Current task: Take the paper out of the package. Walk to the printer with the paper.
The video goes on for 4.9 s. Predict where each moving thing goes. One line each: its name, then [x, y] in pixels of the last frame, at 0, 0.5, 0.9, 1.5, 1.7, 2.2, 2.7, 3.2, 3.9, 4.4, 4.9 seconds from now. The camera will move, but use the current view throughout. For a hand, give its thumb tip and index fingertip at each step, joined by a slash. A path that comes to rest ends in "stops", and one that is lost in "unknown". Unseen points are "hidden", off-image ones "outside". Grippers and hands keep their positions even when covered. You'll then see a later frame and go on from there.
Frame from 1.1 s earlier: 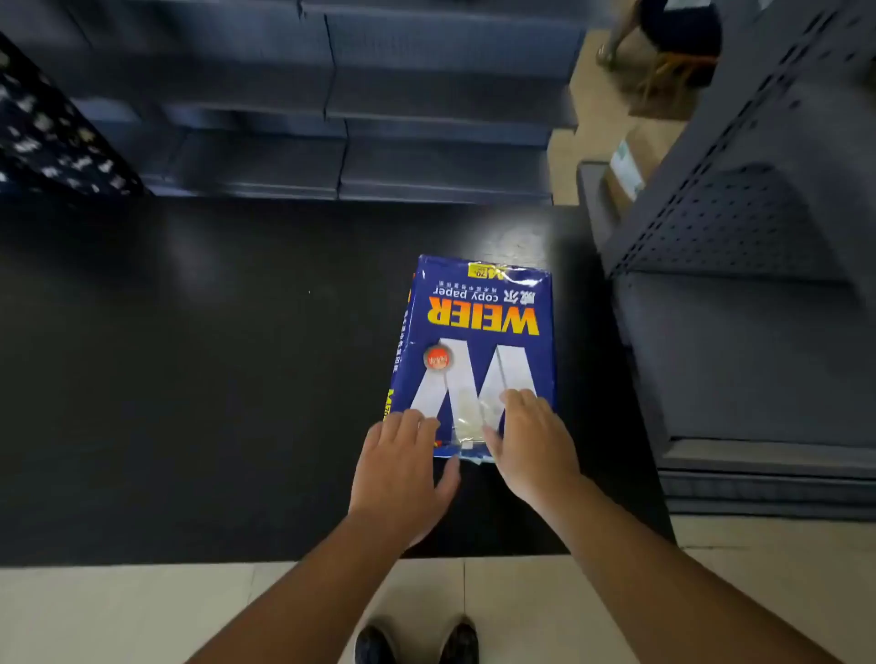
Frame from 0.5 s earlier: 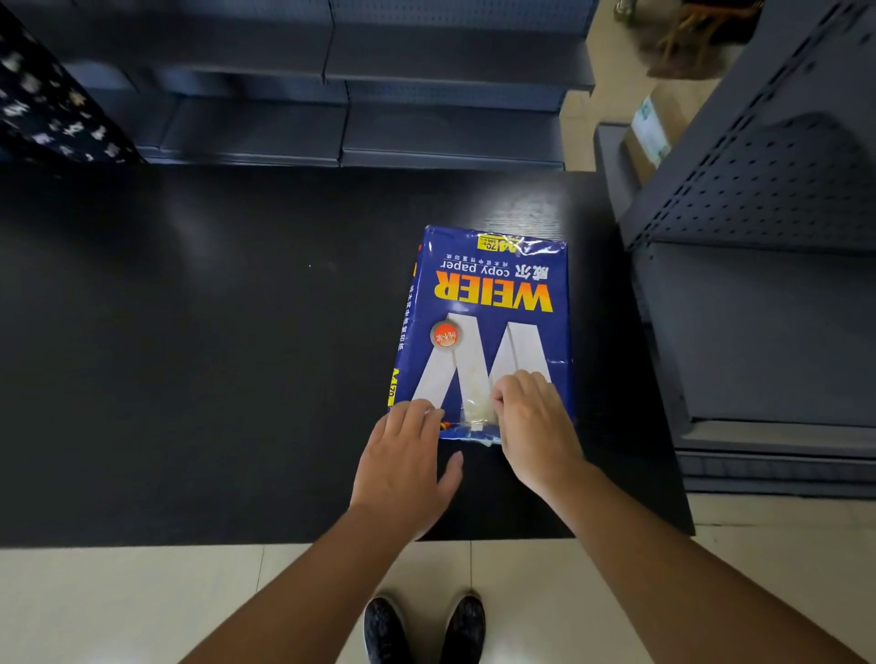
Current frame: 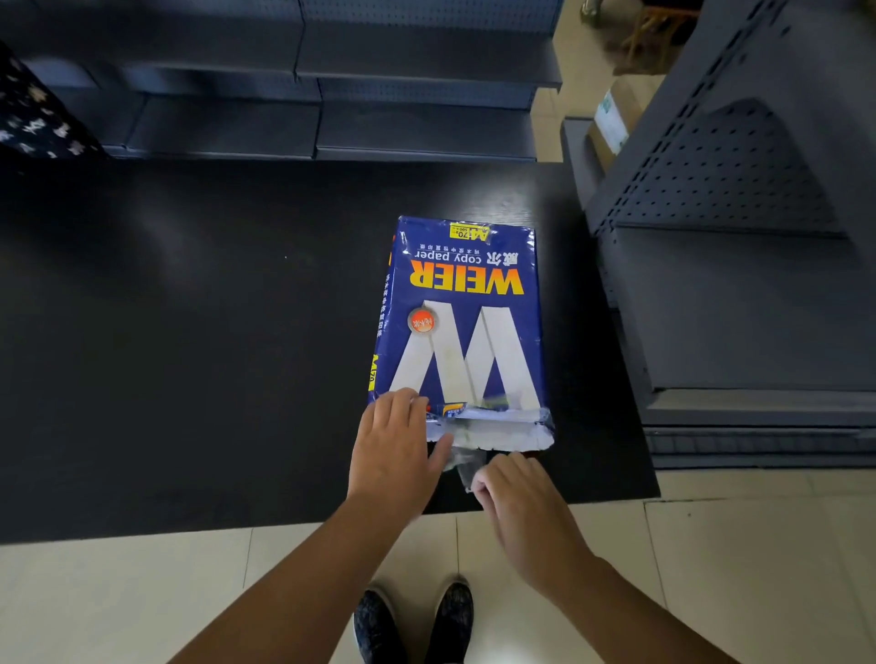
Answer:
stack of white paper: hidden hidden [486, 425] [475, 436] [467, 468] [465, 551] outside hidden hidden hidden hidden
left hand: [451, 432]/[424, 404] [456, 442]/[422, 399] [455, 444]/[420, 401] [424, 428]/[398, 401] [402, 449]/[369, 426] [397, 584]/[382, 518] outside unknown
right hand: [492, 494]/[487, 504] [531, 423]/[541, 411] [532, 412]/[533, 416] [534, 461]/[536, 463] [545, 527]/[549, 533] [542, 570]/[546, 511] outside outside unknown

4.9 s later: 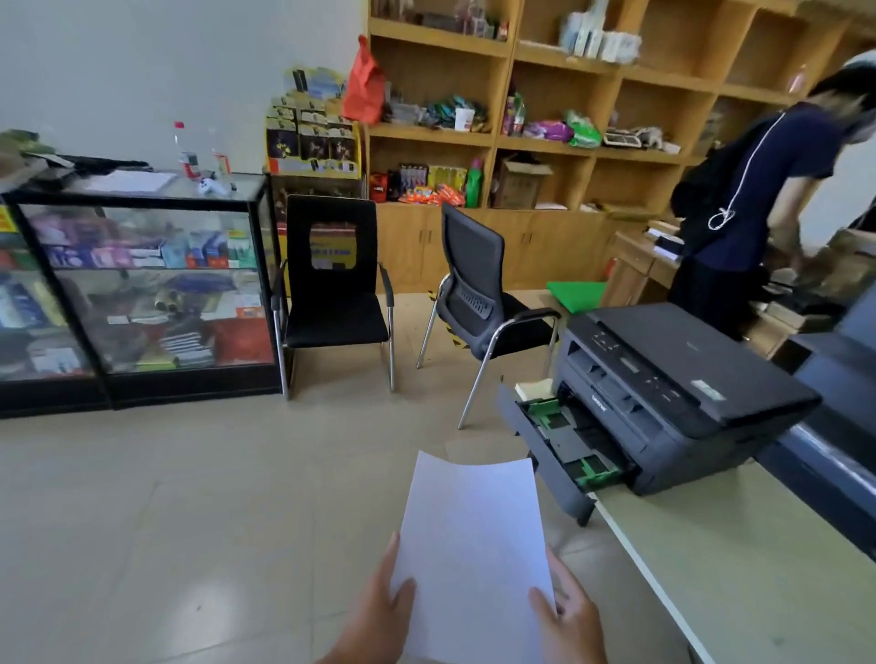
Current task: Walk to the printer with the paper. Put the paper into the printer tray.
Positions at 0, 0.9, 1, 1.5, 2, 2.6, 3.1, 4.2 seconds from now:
stack of white paper: [474, 561] [535, 409] [539, 413] [553, 417] [562, 426] [570, 420] stops
left hand: [408, 583]/[395, 536] [506, 386]/[515, 374] [511, 389]/[522, 379] [523, 395]/[535, 388] [534, 396]/[540, 401] [539, 384]/[542, 392] [548, 386]/[553, 393] [546, 391]/[549, 392]
right hand: [527, 604]/[534, 561] [552, 443]/[562, 429] [551, 447]/[560, 437] [567, 446]/[587, 445] [583, 460]/[600, 464] [602, 450]/[621, 458] [598, 457]/[615, 469] [593, 458]/[594, 462]

